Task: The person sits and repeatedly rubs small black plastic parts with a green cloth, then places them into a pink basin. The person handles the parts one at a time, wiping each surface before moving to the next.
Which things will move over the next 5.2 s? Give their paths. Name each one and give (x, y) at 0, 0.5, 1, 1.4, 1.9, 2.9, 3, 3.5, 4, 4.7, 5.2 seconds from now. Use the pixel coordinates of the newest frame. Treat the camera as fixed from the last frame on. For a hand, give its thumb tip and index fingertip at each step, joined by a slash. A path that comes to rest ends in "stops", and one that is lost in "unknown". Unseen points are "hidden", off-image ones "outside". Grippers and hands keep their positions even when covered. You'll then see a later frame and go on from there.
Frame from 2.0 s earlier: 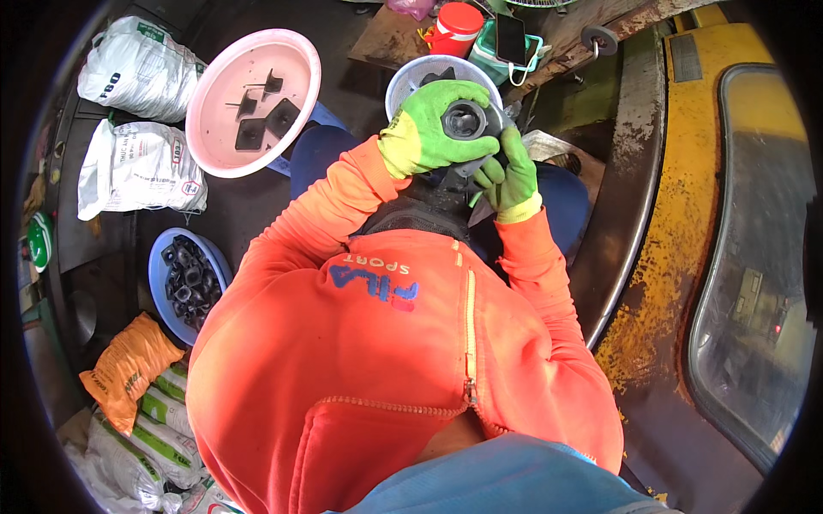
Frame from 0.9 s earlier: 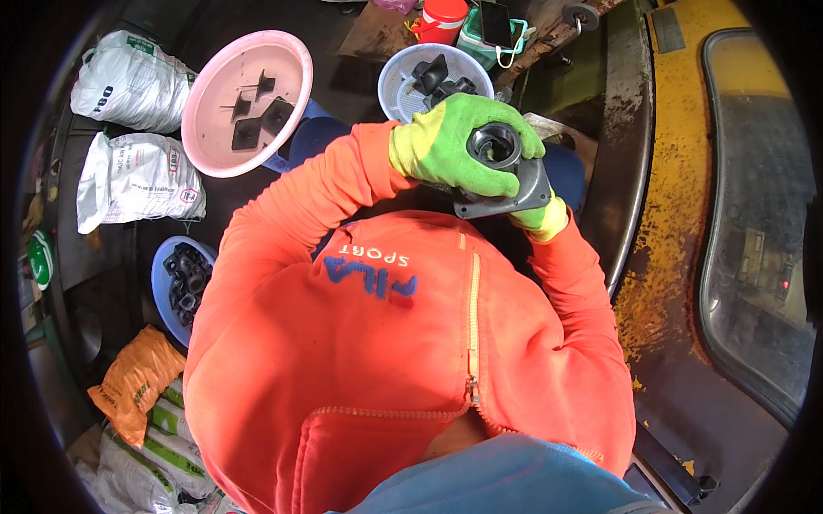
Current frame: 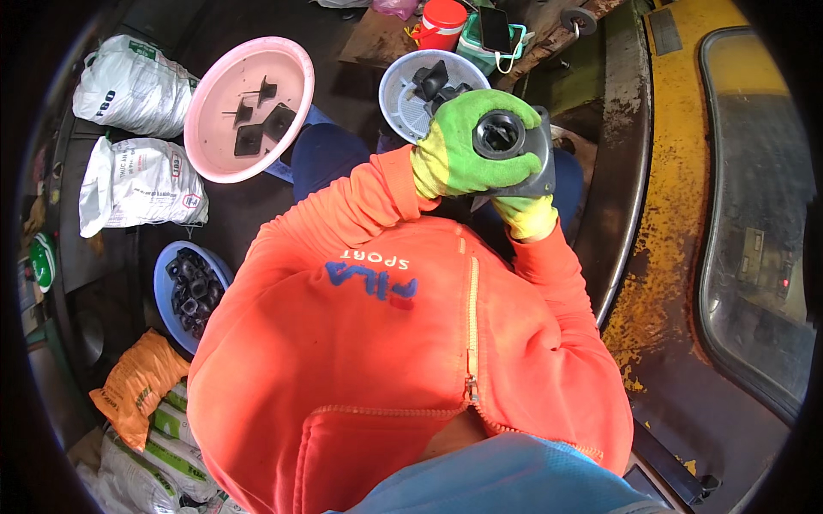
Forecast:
black plastic horn with square flange: (508, 145) (496, 180) (520, 129) (510, 149) (508, 161) (507, 167) (506, 172) (482, 192) (515, 157) (485, 178) (420, 73)
left hand: (521, 166)/(528, 124) (499, 218)/(524, 182) (504, 139)/(530, 72) (517, 169)/(530, 127) (516, 192)/(534, 149) (515, 194)/(534, 155) (512, 203)/(533, 165) (460, 228)/(512, 216) (530, 182)/(537, 133) (467, 191)/(539, 180) (465, 85)/(474, 66)
right hand: (466, 148)/(484, 117) (461, 208)/(460, 161) (473, 144)/(485, 111) (475, 148)/(479, 118) (463, 176)/(469, 141) (466, 183)/(473, 140) (464, 198)/(466, 153) (447, 229)/(446, 164) (476, 151)/(490, 116) (531, 186)/(488, 207) (536, 152)/(512, 146)

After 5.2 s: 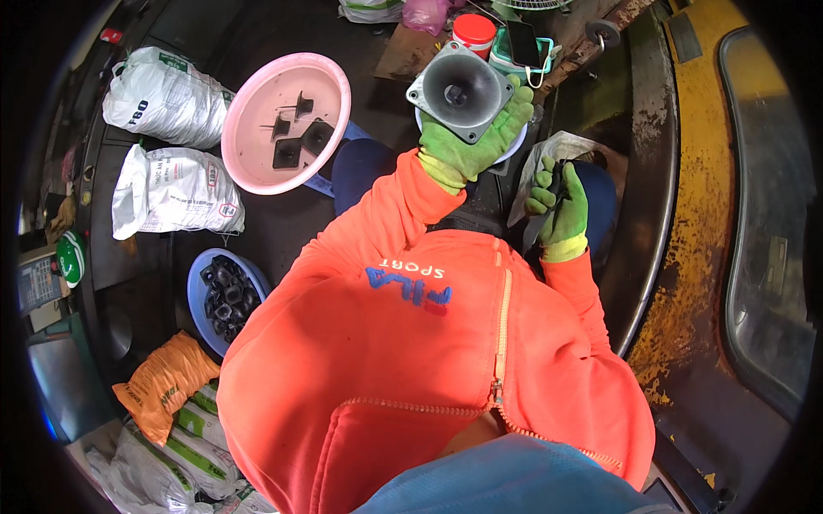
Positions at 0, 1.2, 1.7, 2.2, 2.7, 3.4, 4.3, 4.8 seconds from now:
black plastic horn with square flange: (458, 93) (521, 170) (539, 143) (554, 151) (553, 187) (552, 180) (460, 92) (523, 153)
small trimming knife with dark handle: (556, 193) hidden hidden hidden hidden hidden (561, 182) (547, 169)
left hand: (502, 105)/(508, 85) (534, 197)/(548, 148) (556, 163)/(545, 114) (581, 175)/(551, 119) (557, 216)/(576, 170) (558, 209)/(576, 159) (515, 110)/(507, 83) (467, 107)/(508, 103)
right hand: (569, 167)/(547, 161) (553, 142)/(533, 132) (523, 158)/(528, 130) (524, 149)/(531, 119) (512, 244)/(526, 149) (507, 214)/(523, 150) (575, 161)/(544, 153) (548, 155)/(535, 141)

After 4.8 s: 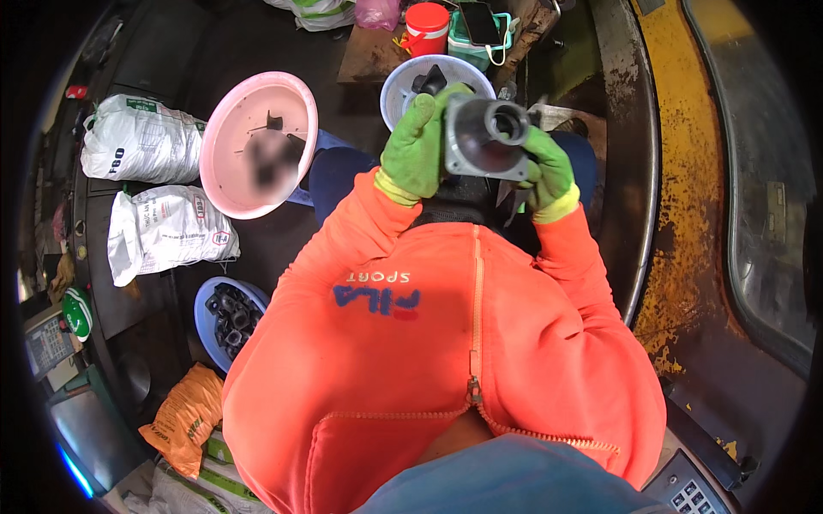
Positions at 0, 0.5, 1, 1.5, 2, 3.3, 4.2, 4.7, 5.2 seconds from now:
black plastic horn with square flange: (486, 135) (444, 143) (437, 132) (444, 119) (444, 118) (426, 120) (432, 110) (402, 78) (296, 200)
small trimming knife with dark handle: (514, 147) (493, 136) (486, 144) (482, 144) (496, 165) (484, 127) (478, 136) (553, 105) (509, 124)
left hand: (418, 99)/(463, 86) (429, 100)/(463, 97) (420, 110)/(453, 71) (450, 134)/(443, 61) (457, 148)/(438, 79) (407, 114)/(443, 59) (440, 147)/(411, 28) (399, 102)/(387, 23) (265, 208)/(280, 192)
right hand: (513, 131)/(498, 120) (504, 143)/(491, 120) (487, 158)/(482, 139) (483, 144)/(462, 142) (492, 136)/(457, 157) (482, 134)/(474, 110) (473, 146)/(462, 123) (560, 81)/(531, 80) (493, 108)/(483, 103)

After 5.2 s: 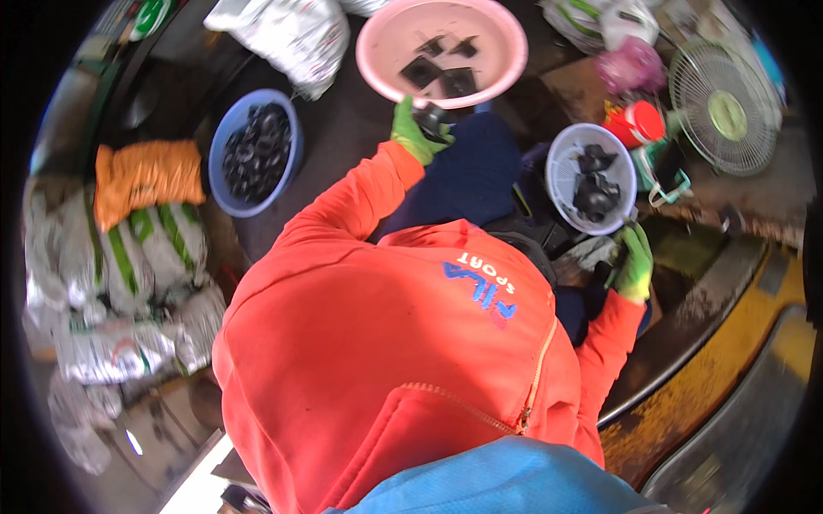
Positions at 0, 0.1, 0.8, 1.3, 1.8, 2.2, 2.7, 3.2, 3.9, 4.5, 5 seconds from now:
black plastic horn with square flange: (431, 120) (358, 126) hidden hidden hidden hidden hidden hidden hidden hidden hidden
black plastic horn with square flange: (595, 197) (595, 197) (595, 197) (605, 193) (645, 251) (632, 270) (643, 275) (637, 278) (646, 263) (632, 284) (651, 274)
small trimming knife with dark handle: (622, 251) (631, 247) (642, 257) (650, 259) hidden hidden hidden hidden hidden hidden hidden
left hand: (403, 97)/(427, 101) (329, 114)/(352, 114) (580, 187)/(591, 181) (604, 211)/(622, 186) (638, 269)/(666, 239) (627, 286)/(657, 267) (628, 291)/(667, 273) (631, 296)/(659, 278) (633, 294)/(675, 269) (621, 305)/(652, 292) (654, 307)/(674, 274)
right hand: (627, 231)/(623, 219) (638, 235)/(632, 222) (652, 252)/(655, 242) (655, 254)/(654, 244) (623, 234)/(645, 216) (600, 253)/(620, 234) (610, 253)/(642, 234) (599, 261)/(637, 240) (628, 244)/(648, 229) (598, 270)/(622, 246) (634, 251)/(656, 238)

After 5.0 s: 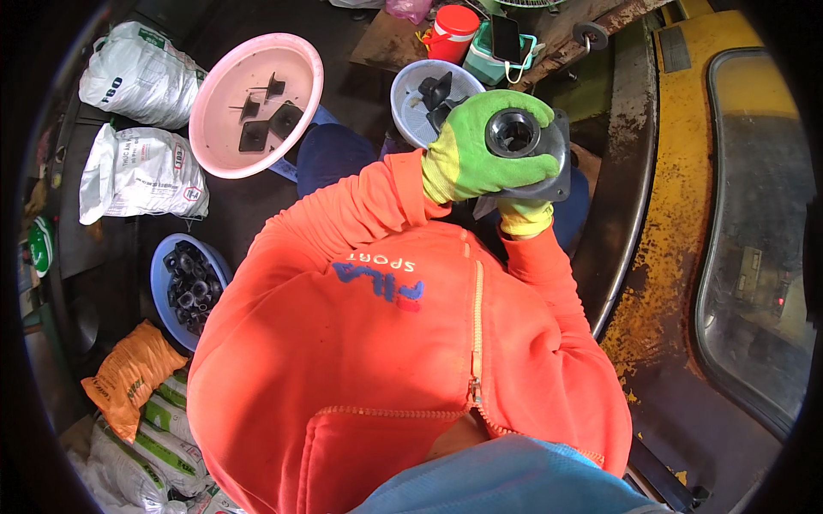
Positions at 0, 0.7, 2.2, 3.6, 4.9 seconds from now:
black plastic horn with square flange: (522, 145) (512, 165) (517, 158) (519, 166) (514, 143)
left hand: (546, 172)/(542, 126) (519, 201)/(542, 159) (530, 181)/(538, 137) (530, 186)/(534, 142) (524, 180)/(539, 122)
right hand: (493, 139)/(507, 111) (474, 192)/(483, 138) (522, 134)/(514, 120) (485, 153)/(494, 129) (484, 152)/(509, 108)

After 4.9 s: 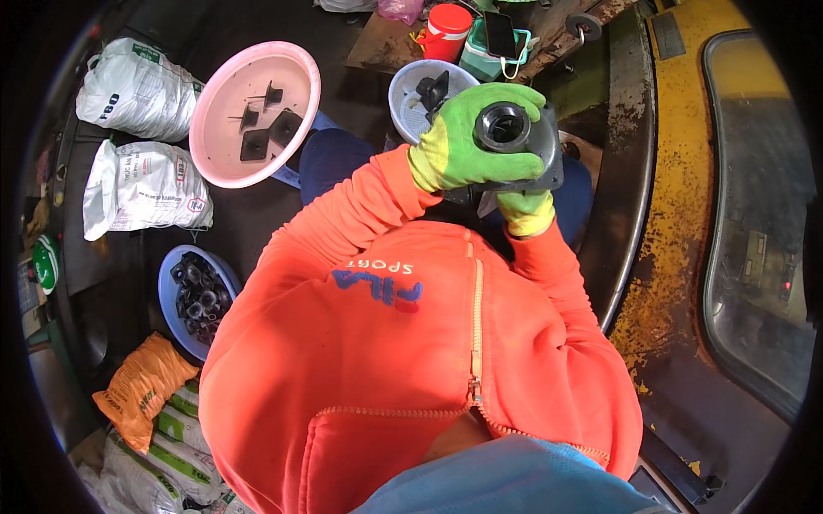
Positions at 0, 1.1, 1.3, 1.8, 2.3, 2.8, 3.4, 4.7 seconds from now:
black plastic horn with square flange: (513, 139) (484, 205) (431, 66) (493, 125) (442, 135) (441, 133) (448, 117) (446, 138)
small trimming knife with dark handle: hidden hidden hidden hidden (520, 136) (497, 138) (487, 143) (479, 142)
left hand: (525, 175)/(536, 116) (449, 228)/(515, 215) (474, 84)/(500, 67) (490, 137)/(482, 92) (419, 91)/(475, 99) (430, 85)/(470, 85) (428, 92)/(470, 58) (400, 82)/(471, 84)
right hand: (484, 150)/(506, 104) (498, 181)/(463, 189) (524, 145)/(499, 152) (535, 126)/(525, 112) (522, 138)/(519, 117) (497, 148)/(489, 127) (482, 154)/(476, 138) (486, 137)/(475, 104)

